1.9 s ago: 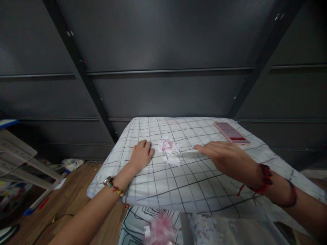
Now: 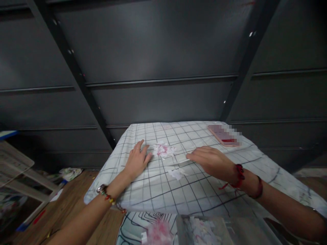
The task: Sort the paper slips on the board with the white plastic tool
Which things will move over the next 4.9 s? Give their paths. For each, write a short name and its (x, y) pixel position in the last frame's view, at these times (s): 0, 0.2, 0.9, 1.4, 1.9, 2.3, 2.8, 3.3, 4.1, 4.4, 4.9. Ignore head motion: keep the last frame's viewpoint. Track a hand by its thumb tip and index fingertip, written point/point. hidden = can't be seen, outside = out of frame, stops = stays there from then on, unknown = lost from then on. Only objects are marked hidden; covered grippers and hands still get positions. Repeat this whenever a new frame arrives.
white slotted plastic scraper: (187, 161) (191, 166) (212, 157) (216, 157) (204, 158) (195, 174) (204, 180) outside (183, 139) (177, 134) (183, 139)
small heap of white paper slips: (177, 174) (177, 174) (177, 175) (177, 175) (177, 175) (182, 181) (192, 184) hidden hidden hidden hidden
left hand: (151, 154)/(150, 147) (161, 178)/(161, 156) (162, 210)/(164, 167) (157, 213)/(162, 169) (169, 190)/(165, 158) (169, 192)/(164, 162) (171, 197)/(168, 167) (175, 212)/(172, 173) (153, 149)/(148, 139) (154, 141)/(150, 136) (157, 144)/(151, 138)
right hand: (197, 158)/(188, 160) (205, 172)/(198, 173) (223, 173)/(211, 165) (225, 178)/(216, 164) (221, 159)/(207, 159) (204, 169)/(199, 174) (213, 173)/(206, 176) outside/(254, 244) (191, 133)/(179, 131) (185, 129)/(174, 128) (191, 136)/(182, 137)

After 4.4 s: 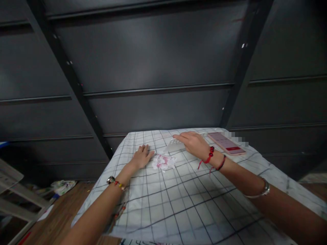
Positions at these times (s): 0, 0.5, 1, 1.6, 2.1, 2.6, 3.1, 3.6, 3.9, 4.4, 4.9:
white slotted plastic scraper: (178, 145) (185, 150) (190, 150) (190, 152) (190, 150) (192, 150) (188, 152) (190, 151) (190, 152) (190, 151) (187, 148)
small heap of white paper slips: hidden hidden hidden (180, 164) (180, 165) (180, 166) (183, 167) stops
left hand: (154, 152)/(149, 146) (156, 155)/(150, 148) (157, 154)/(153, 147) (167, 168)/(172, 159) (168, 166)/(171, 158) (169, 168)/(172, 160) (168, 165)/(172, 154) (171, 171)/(176, 162) (172, 172)/(175, 163) (171, 174)/(176, 165) (171, 167)/(174, 161)
right hand: (186, 140)/(174, 138) (193, 147)/(183, 148) (197, 146)/(187, 148) (196, 147)/(188, 149) (199, 145)/(189, 147) (199, 146)/(190, 146) (197, 147)/(188, 149) (196, 147)/(188, 149) (196, 147)/(189, 149) (197, 147)/(189, 148) (197, 146)/(188, 145)

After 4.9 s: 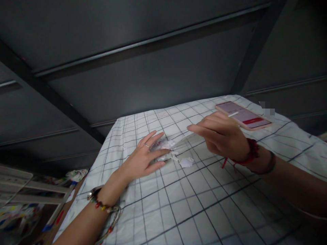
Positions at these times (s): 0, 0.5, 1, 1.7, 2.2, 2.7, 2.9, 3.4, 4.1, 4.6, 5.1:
white slotted plastic scraper: (188, 137) (192, 140) (195, 141) (195, 142) (191, 134) (192, 139) (190, 140) (195, 142) (198, 143) (191, 133) (190, 134)
left hand: (166, 164)/(171, 153) (167, 170)/(172, 156) (167, 168)/(171, 155) (167, 165)/(171, 149) (166, 167)/(167, 141) (166, 169)/(169, 144) unknown
right hand: (205, 132)/(189, 133) (205, 130)/(190, 133) (205, 131)/(191, 134) (205, 134)/(192, 137) (207, 128)/(192, 131) (204, 129)/(192, 132) (204, 129)/(191, 132) (205, 130)/(193, 134) (206, 130)/(195, 132) (204, 127)/(192, 129) (198, 126)/(191, 129)

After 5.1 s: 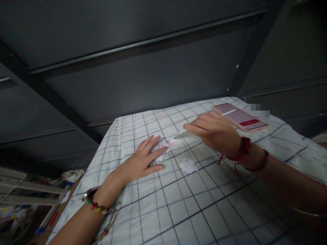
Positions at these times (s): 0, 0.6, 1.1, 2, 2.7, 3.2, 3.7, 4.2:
white slotted plastic scraper: (186, 135) (193, 131) (203, 137) (189, 133) (191, 131) (197, 133) (202, 141) (191, 138)
right hand: (194, 127)/(187, 130) (206, 120)/(193, 122) (211, 123)/(200, 126) (202, 125)/(190, 127) (201, 123)/(190, 125) (208, 121)/(196, 122) (206, 126)/(197, 128) (203, 130)/(190, 131)

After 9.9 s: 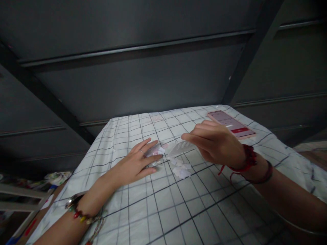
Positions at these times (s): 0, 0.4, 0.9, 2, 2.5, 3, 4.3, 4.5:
white slotted plastic scraper: (184, 148) (188, 149) (184, 149) (180, 149) (183, 147) (187, 154) (178, 146) (182, 146)
left hand: (158, 171)/(163, 158) (157, 170)/(162, 157) (158, 185)/(164, 157) (158, 176)/(163, 155) (159, 172)/(162, 150) (154, 165)/(156, 146) (157, 169)/(162, 155) (157, 172)/(162, 156)
right hand: (197, 137)/(186, 141) (199, 137)/(187, 139) (198, 139)/(186, 142) (193, 141)/(181, 145) (197, 139)/(184, 142) (198, 141)/(186, 145) (193, 139)/(180, 142) (196, 139)/(182, 140)

